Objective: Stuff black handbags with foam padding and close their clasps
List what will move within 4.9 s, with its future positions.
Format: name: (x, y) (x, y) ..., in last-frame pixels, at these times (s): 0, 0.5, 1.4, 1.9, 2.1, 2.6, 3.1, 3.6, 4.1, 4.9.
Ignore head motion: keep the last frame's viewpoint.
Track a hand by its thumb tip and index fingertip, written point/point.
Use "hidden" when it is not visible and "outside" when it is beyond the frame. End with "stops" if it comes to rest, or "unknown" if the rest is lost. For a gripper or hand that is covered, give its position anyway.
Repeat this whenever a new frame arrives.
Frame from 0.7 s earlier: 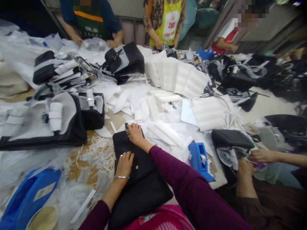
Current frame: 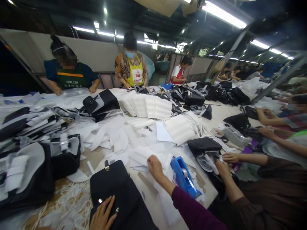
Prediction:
black handbag with gold clasp: (118, 201) (120, 206) outside outside outside (119, 229) (119, 226) (121, 227) (120, 228) (120, 225)
thin translucent white sheet: (163, 132) (163, 133) (117, 195) (113, 208) (115, 212) (117, 214) (120, 216) (123, 218) (123, 220) (123, 215)
left hand: (112, 214)/(114, 199) (112, 213)/(114, 198) (113, 216)/(112, 206) unknown
right hand: (151, 162)/(147, 163) (168, 148)/(166, 149) (121, 211)/(118, 214) outside outside (114, 212)/(108, 203) (113, 211)/(113, 193) (115, 210)/(117, 191) (115, 206)/(117, 193) (118, 190)/(122, 188)

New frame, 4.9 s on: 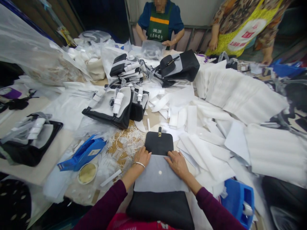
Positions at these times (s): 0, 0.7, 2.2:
left hand: (150, 153)/(148, 155) (163, 180)/(166, 163) (162, 178)/(161, 162)
right hand: (166, 158)/(168, 158) (171, 145)/(171, 146) (165, 158)/(163, 156)

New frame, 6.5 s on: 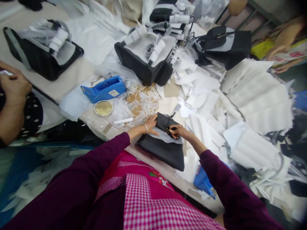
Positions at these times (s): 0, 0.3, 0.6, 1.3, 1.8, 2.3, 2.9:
thin translucent white sheet: (164, 135) (164, 136) (166, 137) (166, 137) hidden hidden (172, 138)
left hand: (159, 136)/(161, 119) (159, 136)/(160, 117) (159, 137)/(159, 117) (159, 137)/(157, 114) (158, 136)/(158, 114) (158, 134)/(160, 113) (159, 133)/(167, 130)
right hand: (169, 131)/(172, 133) (168, 132)/(171, 134) (168, 134)/(171, 134) (165, 138)/(167, 137) (167, 135)/(165, 135) (164, 134)/(164, 134) (191, 166)/(186, 162)

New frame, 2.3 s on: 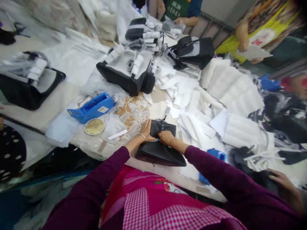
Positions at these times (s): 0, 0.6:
left hand: (155, 140)/(152, 120) (156, 139)/(162, 134)
right hand: (161, 138)/(160, 138) (193, 164)/(188, 161)

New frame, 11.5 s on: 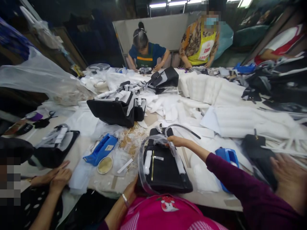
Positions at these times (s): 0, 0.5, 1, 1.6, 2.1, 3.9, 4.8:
black handbag with gold clasp: (163, 166) (164, 164) (165, 155) (168, 155) (168, 158) (167, 152) (165, 149)
left hand: (140, 174)/(146, 178) (150, 144)/(150, 143) (151, 139)/(150, 137) (151, 161)/(150, 155) (142, 149)/(138, 140) (158, 126)/(159, 122) (156, 147)/(162, 142)
right hand: (166, 146)/(168, 148) (169, 142)/(167, 144) (175, 143)/(171, 133) (183, 135)/(179, 129) (174, 132)/(172, 133) unknown

